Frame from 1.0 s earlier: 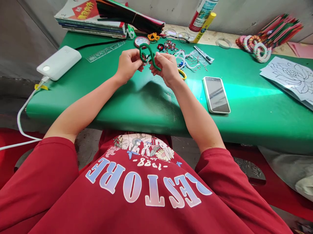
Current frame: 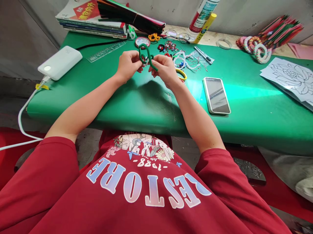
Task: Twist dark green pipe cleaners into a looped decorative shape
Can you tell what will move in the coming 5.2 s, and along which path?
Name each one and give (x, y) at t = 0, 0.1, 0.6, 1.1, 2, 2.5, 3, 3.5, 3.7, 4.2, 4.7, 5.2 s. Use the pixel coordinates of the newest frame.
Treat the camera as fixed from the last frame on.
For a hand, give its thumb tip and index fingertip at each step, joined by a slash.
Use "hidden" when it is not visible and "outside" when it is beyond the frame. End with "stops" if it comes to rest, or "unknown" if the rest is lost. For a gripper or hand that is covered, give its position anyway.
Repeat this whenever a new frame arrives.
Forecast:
dark green pipe cleaner: (148, 55) (148, 55) (154, 59) (152, 61) (154, 62) (153, 54) (154, 52) (153, 53) (152, 54) (153, 56) stops
left hand: (152, 61)/(140, 64) (156, 58)/(141, 64) (154, 52)/(143, 65) (153, 54)/(141, 65) (156, 63)/(144, 68) (155, 66)/(141, 68) (152, 62)/(141, 64) (147, 60)/(144, 62) (148, 59)/(144, 61) (159, 60)/(146, 61) (155, 64)/(146, 65) (158, 64)/(148, 64)
right hand: (142, 57)/(151, 66) (140, 58)/(151, 66) (144, 63)/(155, 67) unknown

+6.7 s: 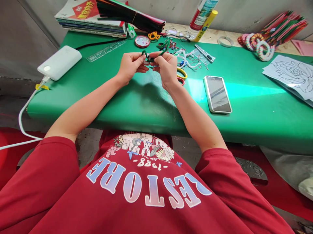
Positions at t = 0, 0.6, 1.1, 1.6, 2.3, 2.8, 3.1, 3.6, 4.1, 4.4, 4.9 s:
dark green pipe cleaner: (154, 57) (152, 57) (150, 57) (152, 59) (153, 64) (152, 64) (153, 61) stops
left hand: (151, 53)/(146, 63) (154, 55)/(144, 61) (143, 52)/(142, 58) (150, 54)/(143, 59) (153, 63)/(148, 66) (152, 64)/(146, 66) (154, 59)/(146, 62) (154, 56)/(147, 59) (155, 56)/(147, 58) (155, 55)/(144, 60) (149, 56)/(140, 58)
right hand: (144, 52)/(151, 59) (143, 46)/(153, 61) (135, 57)/(149, 64) (137, 54)/(152, 61) (141, 60)/(151, 65) (140, 59)/(152, 64) (140, 51)/(153, 60) (143, 43)/(154, 59) (142, 45)/(154, 58) (141, 50)/(154, 59) (139, 45)/(151, 62)

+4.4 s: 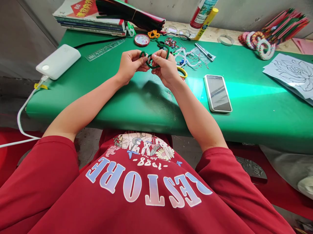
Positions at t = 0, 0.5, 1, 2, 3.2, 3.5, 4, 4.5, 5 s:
dark green pipe cleaner: (153, 58) (151, 58) (150, 52) (151, 53) (149, 49) (149, 49) (149, 49) (148, 49) (148, 52)
left hand: (154, 54)/(144, 59) (149, 55)/(140, 57) (149, 53)/(141, 57) (149, 51)/(139, 55) (149, 52)/(143, 54) (151, 49)/(141, 54) (149, 43)/(141, 54) (151, 49)/(144, 55) (150, 50)/(140, 54)
right hand: (140, 49)/(154, 58) (139, 43)/(151, 61) (137, 59)/(149, 61) (136, 62)/(151, 63) (140, 51)/(155, 61) (141, 50)/(155, 62) (143, 45)/(155, 62) (139, 46)/(154, 62) (141, 52)/(155, 55)

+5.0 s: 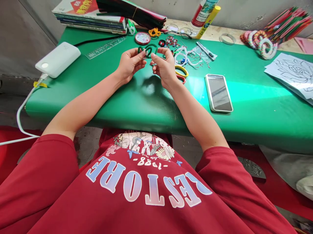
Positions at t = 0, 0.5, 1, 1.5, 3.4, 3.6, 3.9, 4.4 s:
dark green pipe cleaner: (149, 50) (147, 51) (148, 50) (147, 51) (144, 56) stops
left hand: (151, 49)/(141, 52) (152, 40)/(143, 54) (152, 43)/(142, 57) (153, 48)/(143, 59) (151, 65)/(143, 63) (154, 64)/(144, 61) (148, 65)/(144, 63) (157, 56)/(141, 62)
right hand: (142, 50)/(156, 54) (138, 52)/(151, 62) (136, 57)/(150, 66) (137, 59)/(150, 65) (137, 69)/(150, 70) (138, 68)/(149, 70) (138, 72)/(152, 71) (137, 71)/(148, 71)

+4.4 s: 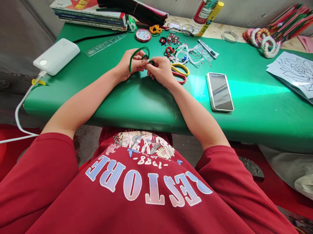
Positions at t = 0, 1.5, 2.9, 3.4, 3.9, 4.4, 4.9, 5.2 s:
dark green pipe cleaner: (145, 55) (147, 51) (160, 59) (155, 59) (153, 59) (153, 58) (151, 57) (150, 57)
left hand: (158, 54)/(142, 59) (146, 58)/(145, 56) (156, 66)/(149, 67) (155, 58)/(145, 60) (156, 52)/(144, 57) (156, 53)/(142, 55) (155, 50)/(142, 53) (158, 51)/(143, 55)
right hand: (137, 68)/(149, 69) (145, 47)/(159, 55) (168, 22)/(167, 38) (150, 35)/(160, 56) (144, 49)/(160, 59) (146, 41)/(159, 61) (143, 55)/(154, 60) (143, 63)/(154, 56)

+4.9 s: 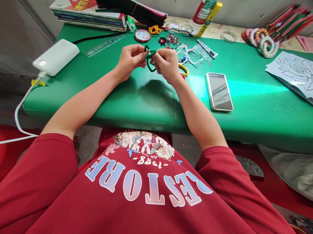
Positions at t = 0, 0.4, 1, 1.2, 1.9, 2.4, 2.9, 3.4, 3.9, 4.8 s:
dark green pipe cleaner: (150, 57) (149, 57) (150, 56) (150, 59) (150, 58) (150, 59) (149, 57) (149, 57) (147, 52) (141, 51)
left hand: (155, 50)/(141, 54) (157, 51)/(142, 55) (149, 48)/(145, 55) (149, 47)/(144, 57) (150, 54)/(141, 58) (150, 53)/(140, 57) (147, 54)/(141, 57) (155, 50)/(138, 57) (148, 45)/(134, 53) (137, 47)/(130, 50)
right hand: (142, 55)/(154, 60) (142, 63)/(154, 57) (146, 54)/(156, 55) (145, 62)/(156, 61) (143, 52)/(152, 55) (143, 56)/(150, 57) (140, 59)/(149, 54) (140, 59)/(152, 59) (139, 54)/(153, 55) (129, 69)/(148, 68)

